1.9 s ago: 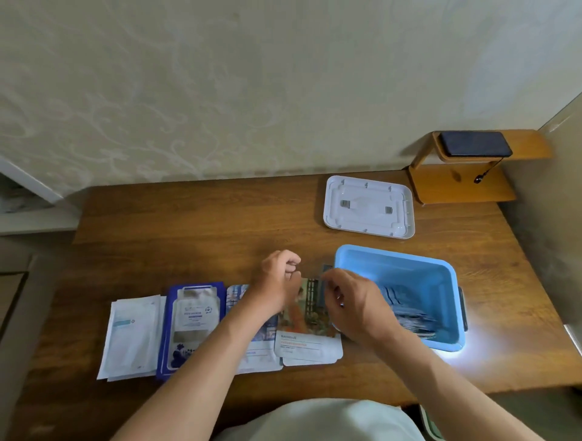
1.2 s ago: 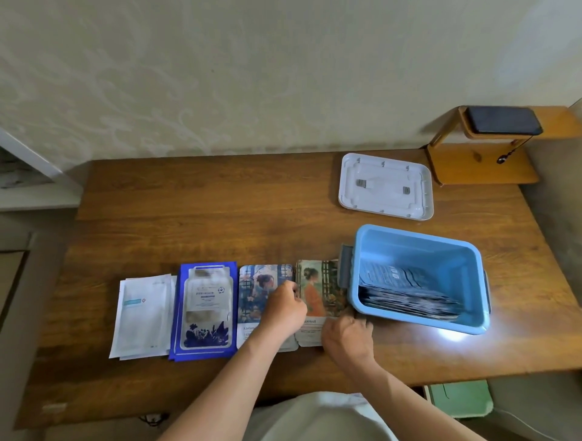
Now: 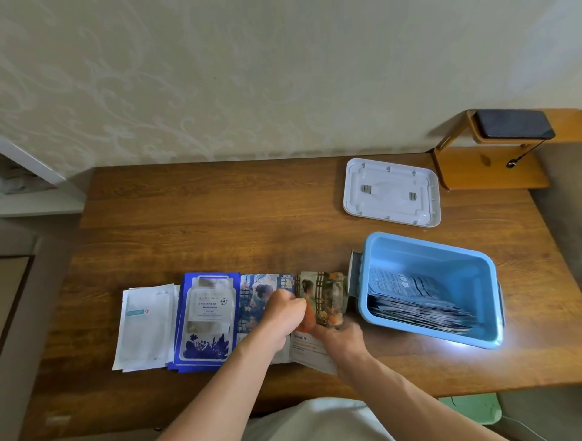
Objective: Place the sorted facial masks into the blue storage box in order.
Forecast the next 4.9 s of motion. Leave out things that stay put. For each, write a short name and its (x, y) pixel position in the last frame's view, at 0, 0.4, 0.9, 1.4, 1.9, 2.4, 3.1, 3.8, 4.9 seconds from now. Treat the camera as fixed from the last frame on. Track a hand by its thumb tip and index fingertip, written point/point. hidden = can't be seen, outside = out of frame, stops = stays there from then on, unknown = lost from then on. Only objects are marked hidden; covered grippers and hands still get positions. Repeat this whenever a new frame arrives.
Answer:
green and orange illustrated mask packets: (320, 318) (299, 287) (430, 229) (435, 286) (419, 287) (428, 282) (432, 293) stops
blue and white illustrated mask packets: (258, 314) (258, 314) (258, 314) (258, 314) (258, 314) (258, 314) (258, 314) (269, 320) (363, 237)
left hand: (300, 300)/(300, 297) (278, 264)/(274, 246) (401, 233)/(413, 178) (404, 276)/(411, 274) (400, 287)/(399, 269) (426, 301)/(411, 282) (269, 275)/(266, 258) (260, 318)/(260, 303) (346, 233)/(365, 221)
right hand: (302, 318)/(313, 322) (284, 293)/(293, 300) (409, 243)/(425, 256) (457, 285)/(438, 276) (418, 288)/(415, 274) (418, 295)/(414, 273) (302, 291)/(292, 282) (282, 313)/(287, 315) (380, 252)/(377, 246)

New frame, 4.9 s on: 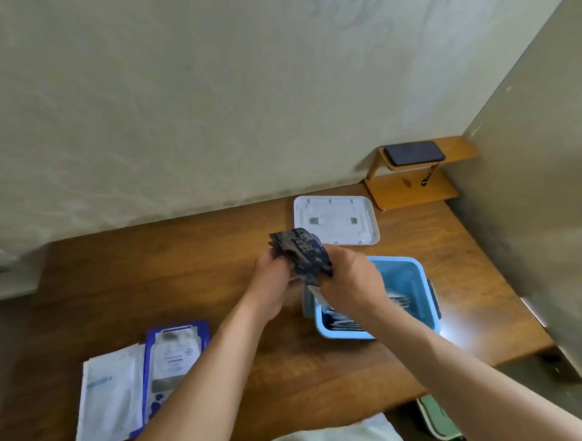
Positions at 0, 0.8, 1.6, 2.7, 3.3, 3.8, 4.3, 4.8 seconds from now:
blue and white illustrated mask packets: (303, 259) (366, 293) stops
left hand: (292, 259)/(305, 246) (351, 286)/(356, 284) (325, 273)/(308, 258) (323, 269)/(304, 262) (284, 273)/(271, 267) (239, 295)/(235, 289) (158, 359)/(149, 351) (169, 364)/(156, 362)
right hand: (317, 269)/(314, 264) (379, 284)/(368, 278) (340, 301)/(350, 290) (339, 296)/(345, 284) (345, 317)/(348, 295) (326, 285)/(332, 270) (216, 353)/(222, 354) (198, 361)/(202, 362)

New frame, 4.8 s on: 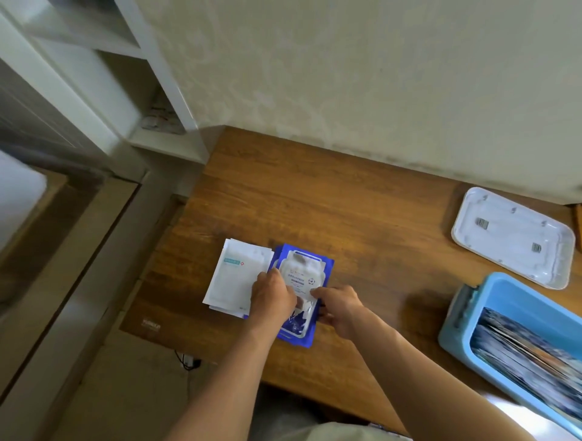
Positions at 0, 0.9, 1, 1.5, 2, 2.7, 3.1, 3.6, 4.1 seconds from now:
dark blue bordered mask packets: (298, 294) (317, 290) (327, 285) (349, 280) (488, 250) (548, 290) (491, 303) (485, 311) (471, 315)
left hand: (289, 283)/(278, 274) (299, 270)/(281, 257) (309, 262)/(296, 256) (349, 262)/(343, 262) (514, 241)/(503, 236) outside (539, 307)/(547, 301) (526, 309)/(528, 314) (519, 321)/(514, 322)
right hand: (312, 295)/(313, 298) (314, 290)/(319, 282) (325, 288)/(327, 277) (353, 275)/(354, 262) (538, 254)/(556, 238) outside (559, 325)/(548, 303) (544, 330)/(547, 327) (550, 343)/(531, 334)

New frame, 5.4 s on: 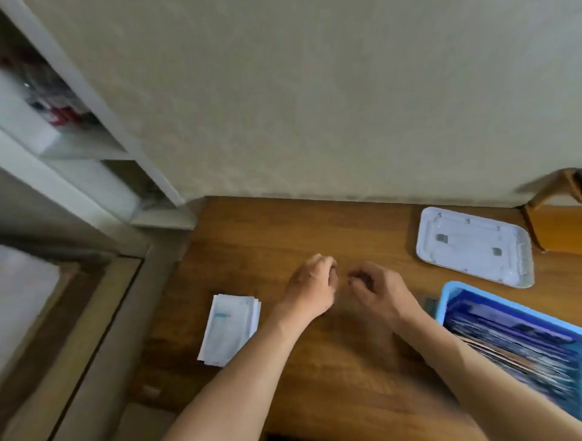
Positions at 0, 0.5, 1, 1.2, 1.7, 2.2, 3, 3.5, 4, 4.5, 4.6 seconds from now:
dark blue bordered mask packets: (511, 323) (511, 323) (511, 323) (511, 323) (511, 323) (511, 323) (480, 323) (477, 324) (480, 324) (488, 334) (490, 336)
white mask packets: (228, 328) (228, 328) (232, 335) (229, 337) (255, 299) (399, 251) outside stops
left hand: (333, 267)/(334, 263) (208, 325)/(199, 315) (217, 322)/(215, 315) (222, 320)/(216, 315) (248, 287)/(241, 279) (398, 234)/(388, 232) (500, 330)/(510, 315) (496, 343)/(506, 317) (509, 334)/(494, 303) (511, 341)/(484, 324) (513, 342)/(489, 325)
right hand: (353, 281)/(345, 279) (250, 320)/(250, 322) (233, 334)/(244, 327) (228, 326)/(243, 319) (253, 300)/(260, 285) (391, 245)/(410, 228) outside outside outside stops

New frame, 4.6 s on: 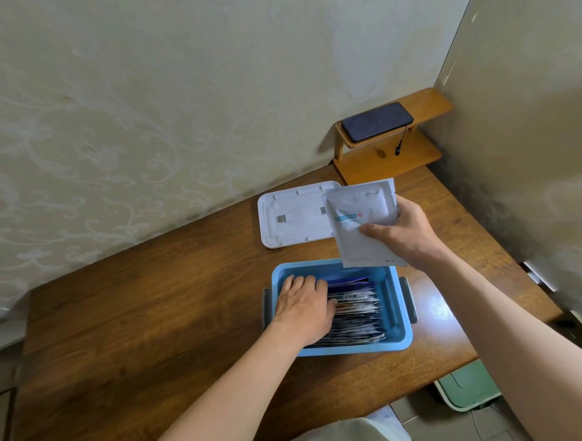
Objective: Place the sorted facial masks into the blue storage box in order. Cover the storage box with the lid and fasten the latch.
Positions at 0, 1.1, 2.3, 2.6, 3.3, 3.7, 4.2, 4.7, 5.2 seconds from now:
dark blue bordered mask packets: (342, 285) (320, 292) (327, 289) (331, 287) stops
white mask packets: (365, 224) (315, 276) (325, 277) stops
white plastic box lid: (303, 215) (303, 215) (303, 215) (303, 215) (303, 215) (303, 215) (303, 215) (305, 216) (306, 199)
left hand: (334, 295)/(321, 286) (294, 292)/(298, 288) (302, 283)/(306, 281) (333, 309)/(324, 272) (331, 315)/(322, 275) (304, 266)/(295, 238) (262, 214)/(261, 204) (264, 213)/(256, 206) (256, 202)/(265, 193)
right hand: (358, 228)/(364, 204) (328, 275)/(317, 270) (343, 275)/(340, 277) (335, 294)/(343, 280) (337, 302)/(348, 281) (351, 264)/(354, 252) (348, 202)/(353, 198) (338, 193)/(339, 194) (354, 184)/(344, 183)

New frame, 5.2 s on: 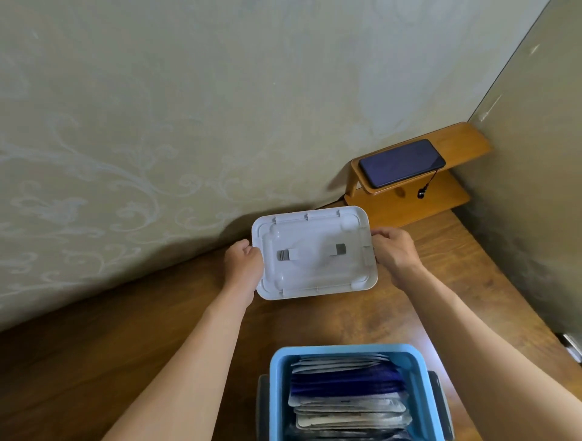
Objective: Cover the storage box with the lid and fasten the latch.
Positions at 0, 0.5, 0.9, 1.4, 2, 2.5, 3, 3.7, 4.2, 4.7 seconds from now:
white plastic box lid: (314, 253) (338, 272) (350, 368) (355, 419) (355, 413) (353, 408) (354, 415) (350, 408) (314, 328) (292, 236)
blue storage box: (353, 398) (353, 398) (353, 398) (353, 398) (353, 398) (353, 398) (353, 398) (346, 420) (321, 351) (304, 277)
left hand: (253, 258)/(265, 248) (235, 260)/(241, 267) (270, 371)/(266, 341) (276, 414)/(285, 414) (282, 410)/(272, 371) (284, 410)/(268, 388) (276, 407)/(274, 424) (275, 398)/(271, 401) (250, 332)/(244, 349) (245, 242)/(241, 249)
right hand: (374, 241)/(361, 237) (456, 243)/(434, 266) (420, 372)/(421, 334) (433, 415)/(421, 396) (428, 408)/(424, 397) (423, 412)/(424, 409) (429, 405)/(440, 433) (436, 410)/(429, 399) (385, 319)/(372, 311) (345, 218)/(339, 216)

